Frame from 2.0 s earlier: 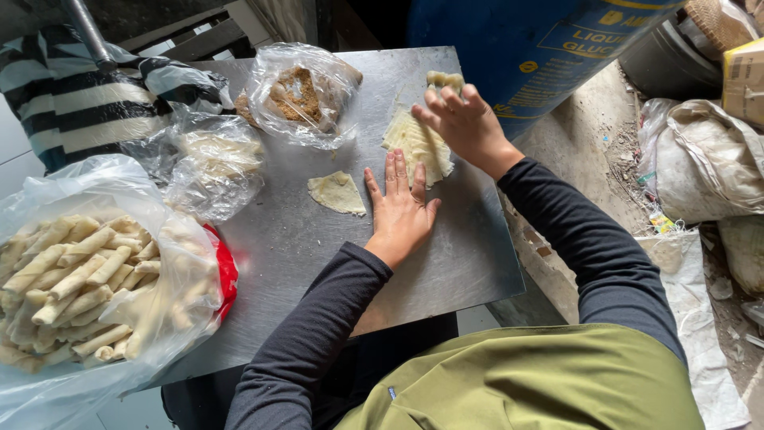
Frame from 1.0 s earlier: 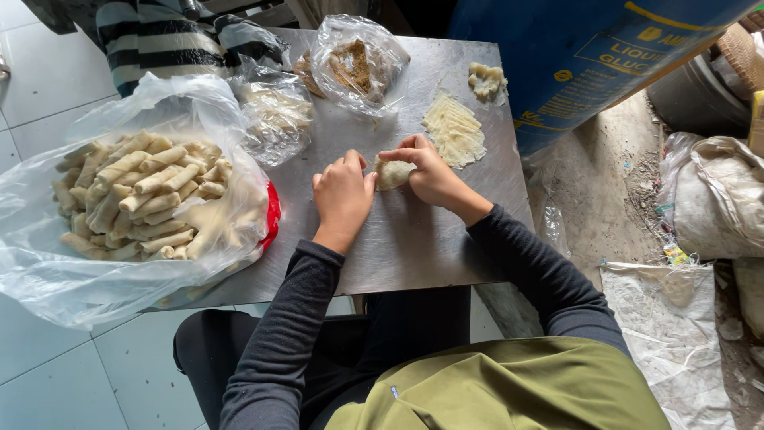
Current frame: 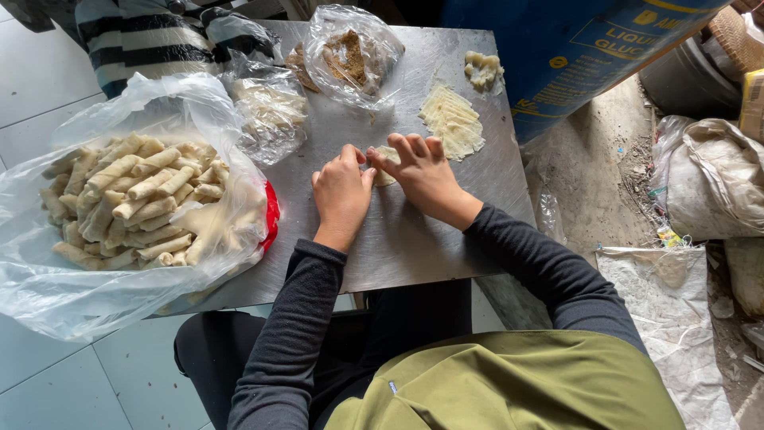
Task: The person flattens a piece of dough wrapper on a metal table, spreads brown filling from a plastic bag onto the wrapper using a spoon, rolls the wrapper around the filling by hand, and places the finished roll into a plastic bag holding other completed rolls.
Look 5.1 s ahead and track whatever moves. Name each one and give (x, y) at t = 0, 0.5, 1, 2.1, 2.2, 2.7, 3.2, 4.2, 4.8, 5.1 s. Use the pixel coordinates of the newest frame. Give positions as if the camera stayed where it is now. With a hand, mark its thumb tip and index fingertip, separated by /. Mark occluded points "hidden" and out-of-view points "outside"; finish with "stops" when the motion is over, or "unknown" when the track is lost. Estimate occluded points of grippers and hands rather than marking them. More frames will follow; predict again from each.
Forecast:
small clear plastic spoon: hidden hidden hidden (345, 71) (345, 71) (359, 46) (361, 62) (405, 156) (409, 159) (419, 155)
left hand: (374, 171)/(360, 162) (374, 170)/(361, 161) (374, 169)/(359, 161) (367, 158)/(360, 162) (370, 166)/(356, 165) (369, 174)/(361, 172) (366, 168)/(362, 160) (358, 160)/(354, 153) (358, 159)/(352, 150) (354, 153)/(352, 151)
right hand: (400, 171)/(369, 152) (423, 177)/(382, 162) (439, 167)/(398, 164) (370, 72)/(366, 65) (358, 82)/(355, 69) (377, 46)/(369, 44) (384, 64)/(371, 55) (443, 158)/(433, 153) (452, 153)/(440, 149) (465, 149)/(455, 144)

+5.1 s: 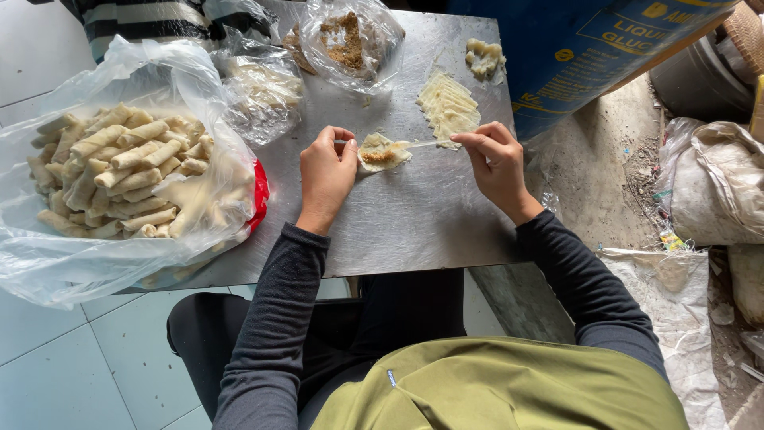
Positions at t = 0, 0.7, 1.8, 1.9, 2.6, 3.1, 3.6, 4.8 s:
thin dough wrapper: (381, 153) (383, 152) (379, 155) (379, 153) (370, 136) (354, 126) (347, 131) (374, 150)
small clear plastic spoon: (417, 145) (362, 53) (362, 53) (362, 53) hidden hidden hidden hidden
left hand: (353, 141)/(351, 139) (363, 151)/(359, 141) (375, 152)/(368, 146) (375, 151)/(369, 146) (363, 158)/(364, 154) (345, 138)/(348, 133) (338, 147)/(339, 140) (365, 151)/(370, 148)
right hand: (465, 141)/(455, 134) (396, 102)/(404, 91) (391, 162)/(385, 148) (390, 161)/(380, 151) (384, 158)/(372, 150) (358, 149)/(359, 139) (353, 144)/(351, 142) (382, 156)/(389, 146)

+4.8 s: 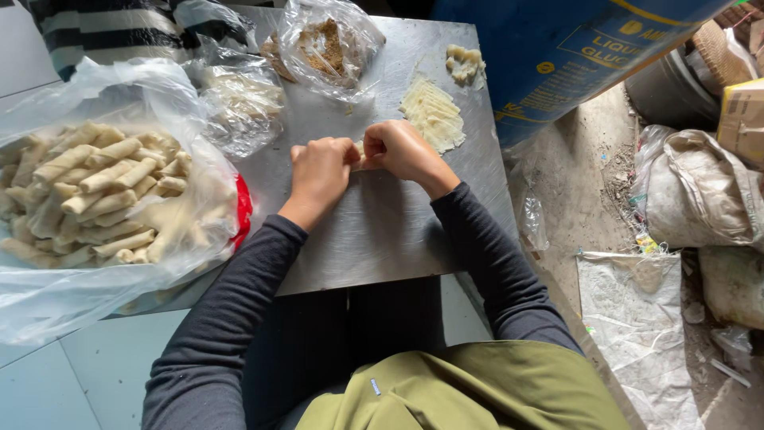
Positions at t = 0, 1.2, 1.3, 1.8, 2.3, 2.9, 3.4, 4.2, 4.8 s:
thin dough wrapper: (359, 159) (361, 155) (361, 154) (359, 150) (359, 139) (350, 136) (347, 131) hidden hidden
left hand: (350, 160)/(355, 157) (361, 158)/(352, 159) (360, 155)/(349, 157) (355, 150)/(349, 153) (351, 124)/(340, 125) (344, 138)/(343, 132) (347, 128)/(339, 126) (146, 234)/(133, 226) (355, 200)/(370, 178)
right hand: (367, 164)/(375, 154) (367, 159)/(375, 152) (365, 155)/(372, 149) (366, 149)/(369, 144) (363, 121)/(364, 119) (392, 137)/(353, 132) (389, 130)/(352, 121) (451, 85)/(444, 73) (446, 140)/(428, 142)

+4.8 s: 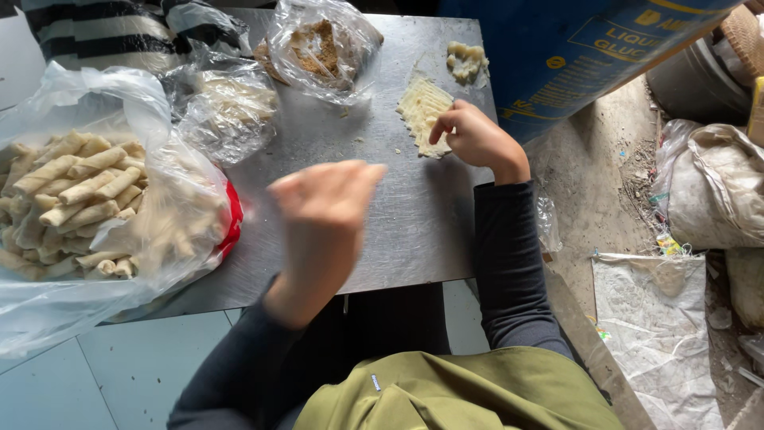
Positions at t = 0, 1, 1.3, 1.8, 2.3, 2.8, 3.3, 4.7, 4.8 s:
thin dough wrapper: hidden (429, 133) (429, 128) (444, 118) (427, 107) (361, 165) (378, 162) (367, 161) (367, 161)
clear plastic bag of brown filling: (319, 49) (319, 49) (319, 49) (319, 49) (319, 49) (319, 49) (319, 49) (346, 34) (341, 37)
left hand: (351, 204)/(366, 182) (421, 147)/(420, 134) (414, 150)/(419, 138) (418, 150)/(426, 138) (348, 117)/(353, 109) (349, 148)/(344, 146) (356, 157)/(347, 152) outside (317, 4)/outside
right hand: (451, 140)/(432, 142) (431, 146)/(436, 136) (431, 158)/(433, 144) (462, 90)/(462, 92) (443, 84)/(441, 82) (365, 167)/(361, 157) (401, 119)/(391, 109) (399, 58)/(396, 56) (396, 48)/(394, 46)

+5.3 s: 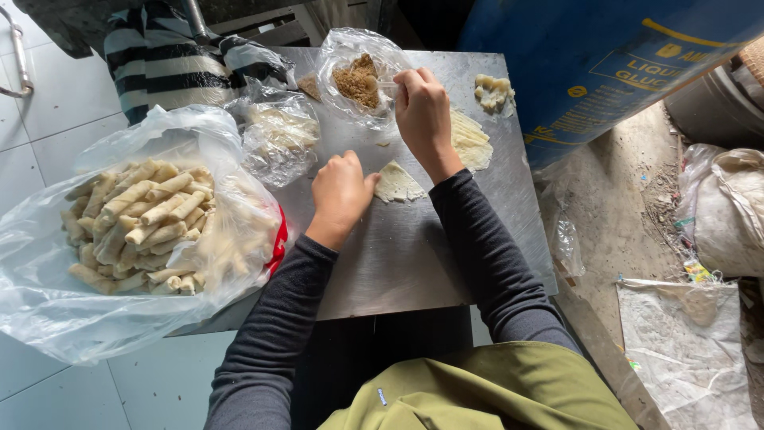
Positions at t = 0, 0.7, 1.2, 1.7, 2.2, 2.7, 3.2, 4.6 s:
small clear plastic spoon: (384, 84) (390, 84) (418, 109) (422, 177) (421, 186) (421, 188) (419, 105) (365, 97)
left hand: (379, 176)/(351, 167) (387, 185)/(369, 184) (384, 176)/(379, 173) (382, 177)/(377, 173) (373, 172)/(375, 168) (374, 173)/(375, 165) (378, 174)/(381, 164) (392, 189)/(389, 179)
right hand: (401, 84)/(398, 81) (412, 78)/(403, 77) (464, 106)/(452, 106) (461, 173)/(449, 170) (455, 191)/(448, 186) (455, 194)/(448, 190) (461, 117)/(451, 104) (400, 192)/(399, 185)

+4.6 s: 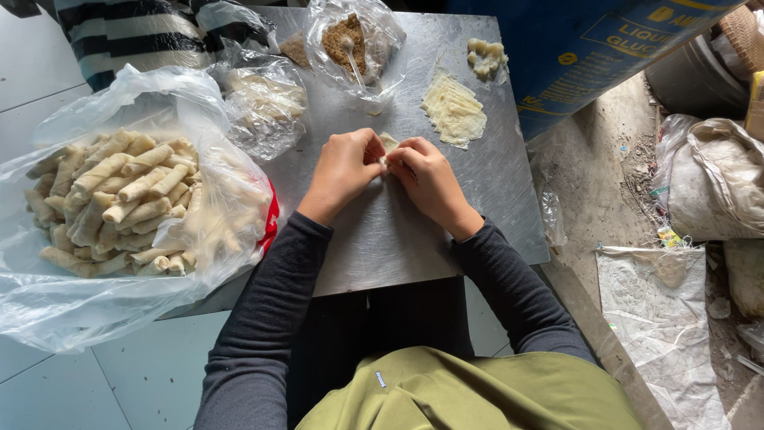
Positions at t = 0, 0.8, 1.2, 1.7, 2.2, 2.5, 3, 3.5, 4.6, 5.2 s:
thin dough wrapper: (387, 150) (388, 149) (384, 146) (381, 153) (380, 147) (381, 145) (377, 135) (385, 125) hidden hidden
thin dough wrapper: hidden hidden hidden hidden hidden hidden hidden (449, 123) (379, 164) (392, 160)
left hand: (382, 163)/(378, 152) (378, 146)/(379, 141) (382, 155)/(377, 156) (379, 157)/(376, 158) (377, 143)/(373, 142) (377, 143)/(373, 145) (372, 113)/(357, 110) (387, 128)/(378, 123) (345, 182)/(332, 175) (373, 164)/(364, 155)
right hand: (391, 165)/(389, 158) (388, 151)/(395, 139) (391, 157)/(395, 153) (389, 163)/(394, 152) (387, 153)/(392, 143) (388, 147)/(391, 142) (381, 119)/(389, 116) (451, 154)/(453, 138) (382, 159)/(382, 155) (364, 91)/(358, 73)

